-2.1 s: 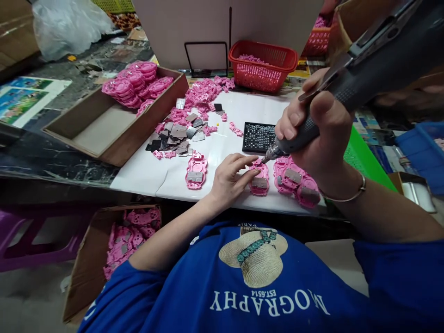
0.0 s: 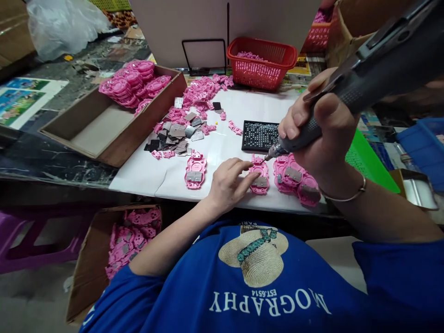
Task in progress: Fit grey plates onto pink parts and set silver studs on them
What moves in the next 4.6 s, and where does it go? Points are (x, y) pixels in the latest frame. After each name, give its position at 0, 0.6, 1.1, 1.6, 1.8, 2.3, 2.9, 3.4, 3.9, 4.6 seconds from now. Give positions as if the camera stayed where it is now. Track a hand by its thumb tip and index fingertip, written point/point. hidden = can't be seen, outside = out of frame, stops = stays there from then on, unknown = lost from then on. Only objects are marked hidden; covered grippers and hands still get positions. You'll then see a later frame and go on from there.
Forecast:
grey electric screwdriver: (361, 79) (324, 85) (336, 90) (332, 91) (327, 90) (317, 96) (343, 67) (361, 59) (354, 65) (345, 84)
left hand: (263, 178)/(258, 169) (271, 195)/(265, 180) (259, 168)/(259, 166) (267, 190)/(262, 175) (270, 197)/(265, 180) (272, 196)/(266, 181) (273, 195)/(270, 183) (277, 196)/(272, 183) stops
right hand: (313, 97)/(315, 95) (277, 110)/(280, 105) (308, 96)/(305, 96) (288, 115)/(293, 107) (279, 116)/(286, 109) (268, 124)/(276, 120) (276, 119)/(282, 107) (303, 83)/(309, 80) (303, 91)/(308, 86) (294, 112)/(301, 102)

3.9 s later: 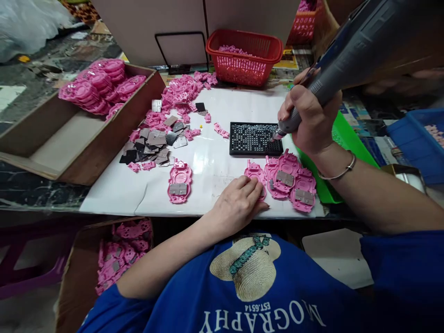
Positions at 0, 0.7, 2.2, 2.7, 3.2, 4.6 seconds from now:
grey electric screwdriver: (345, 57) (340, 81) hidden (356, 46) (349, 55) (314, 79)
pink part with grey plate: (180, 182) (180, 182) (179, 175) (213, 179) (252, 180) (252, 181)
left hand: (270, 205)/(264, 188) (270, 204)/(265, 189) (221, 200)/(219, 180) (216, 200)/(216, 181) (258, 202)/(255, 184) (261, 202)/(258, 187)
right hand: (290, 90)/(296, 84) (280, 120)/(288, 105) unknown

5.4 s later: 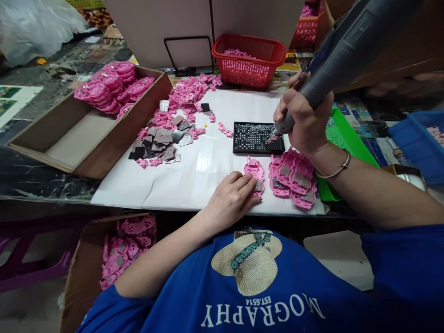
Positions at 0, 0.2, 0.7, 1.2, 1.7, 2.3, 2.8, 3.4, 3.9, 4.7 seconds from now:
grey electric screwdriver: (333, 61) (332, 62) (348, 57) (325, 83) (325, 75) hidden hidden hidden hidden hidden
pink part with grey plate: (254, 177) (254, 177) (254, 177) (254, 177) (254, 177) (293, 167) hidden hidden hidden hidden
pile of pink parts with grey plates: (293, 178) (293, 178) (293, 178) (293, 178) (293, 178) (293, 178) (287, 174) (283, 177) (280, 180) (94, 225)
left hand: (261, 198)/(259, 184) (262, 199)/(259, 184) (261, 198)/(258, 183) (262, 199)/(258, 183) (263, 199)/(259, 183) (299, 191)/(299, 171) (285, 174)/(273, 155) (300, 177)/(283, 165) (301, 191)/(282, 169) (65, 263)/(76, 254)
right hand: (283, 93)/(289, 89) (284, 92)/(290, 87) (295, 83)/(300, 78) (271, 118)/(276, 107) (259, 127)/(268, 125) (404, 87)/outside (290, 215)/(318, 186) (288, 206)/(299, 186) (286, 208)/(292, 196) (97, 274)/(58, 299)

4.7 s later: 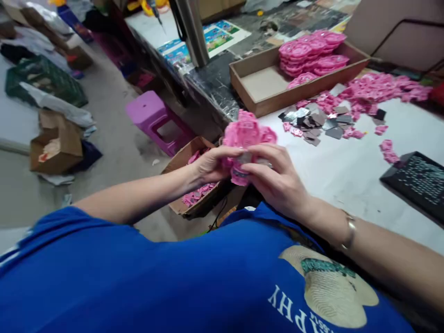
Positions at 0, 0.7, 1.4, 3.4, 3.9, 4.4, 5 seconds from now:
pile of pink parts with grey plates: (246, 143) (199, 173) hidden hidden hidden hidden hidden
stack of pink parts: hidden hidden (307, 34) hidden hidden (299, 38) (363, 138)
left hand: (243, 154)/(246, 153) (194, 149)/(194, 150) unknown
right hand: (251, 175)/(240, 170) (246, 160)/(241, 158) (339, 50)/(338, 50) (369, 89)/(360, 92) (362, 94)/(354, 96) (368, 82)/(360, 86) (403, 142)/(370, 137)

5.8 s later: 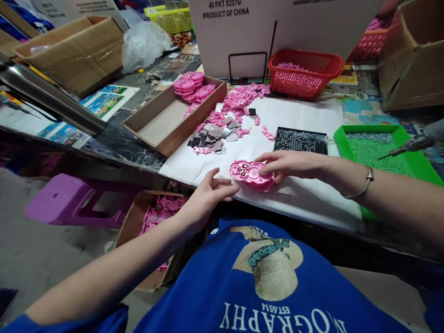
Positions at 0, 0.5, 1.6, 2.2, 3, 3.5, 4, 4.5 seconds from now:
pink plastic part: hidden hidden hidden hidden (281, 182) (303, 193) (303, 193) (334, 203)
pink plastic part: hidden hidden hidden hidden hidden (258, 173) (288, 168) (303, 186)
left hand: (241, 185)/(223, 163) (244, 185)/(255, 145) (255, 190)/(252, 156) (243, 176)/(230, 143) (233, 173)/(224, 154) (237, 175)/(231, 157) (240, 175)/(234, 157) (241, 175)/(235, 157)
right hand: (258, 172)/(250, 169) (257, 156)/(254, 142) (271, 185)/(262, 153) (268, 177)/(251, 151) (292, 185)/(270, 165) (287, 186)/(269, 173) (290, 183)/(286, 156) (324, 216)/(339, 207)

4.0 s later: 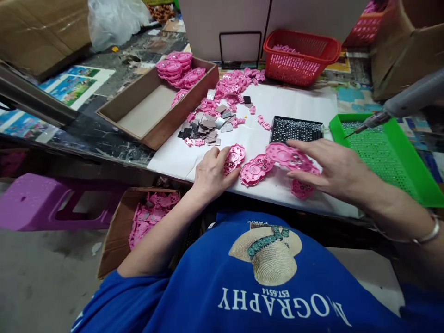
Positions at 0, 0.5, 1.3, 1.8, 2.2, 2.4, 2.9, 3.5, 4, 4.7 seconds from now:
pink plastic part: (302, 183) (332, 191) (324, 184) (324, 184) (324, 184) (324, 184) (324, 184) (324, 184) (324, 184) (328, 184)
pink plastic part: (289, 158) (305, 176) stops
pink plastic part: (257, 168) (257, 168) (259, 170) (292, 177) (284, 176) (284, 174) stops
pink plastic part: hidden hidden (255, 177) (255, 177) (255, 177) (255, 174) (245, 180) (261, 177) (259, 169) (261, 170)
pink plastic part: (234, 158) (234, 159) (233, 154) (210, 153) (208, 157) (208, 157) (208, 157) (211, 153) (214, 158) (221, 160)
left hand: (237, 167)/(230, 149) (238, 167)/(231, 148) (237, 165)/(228, 146) (219, 161)/(206, 145) (250, 189)/(245, 173) (257, 189)/(249, 184) (235, 189)/(236, 186) (227, 181)/(224, 160) (221, 168)/(210, 142) (237, 188)/(230, 148)
right hand: (290, 174)/(285, 146) (321, 204)/(334, 194) (266, 176)/(254, 160) (283, 186)/(295, 167) (274, 186)/(290, 169) (272, 183)/(291, 171) (262, 192)/(261, 168) (261, 189)/(262, 167) (244, 184)/(256, 160) (302, 197)/(309, 172)

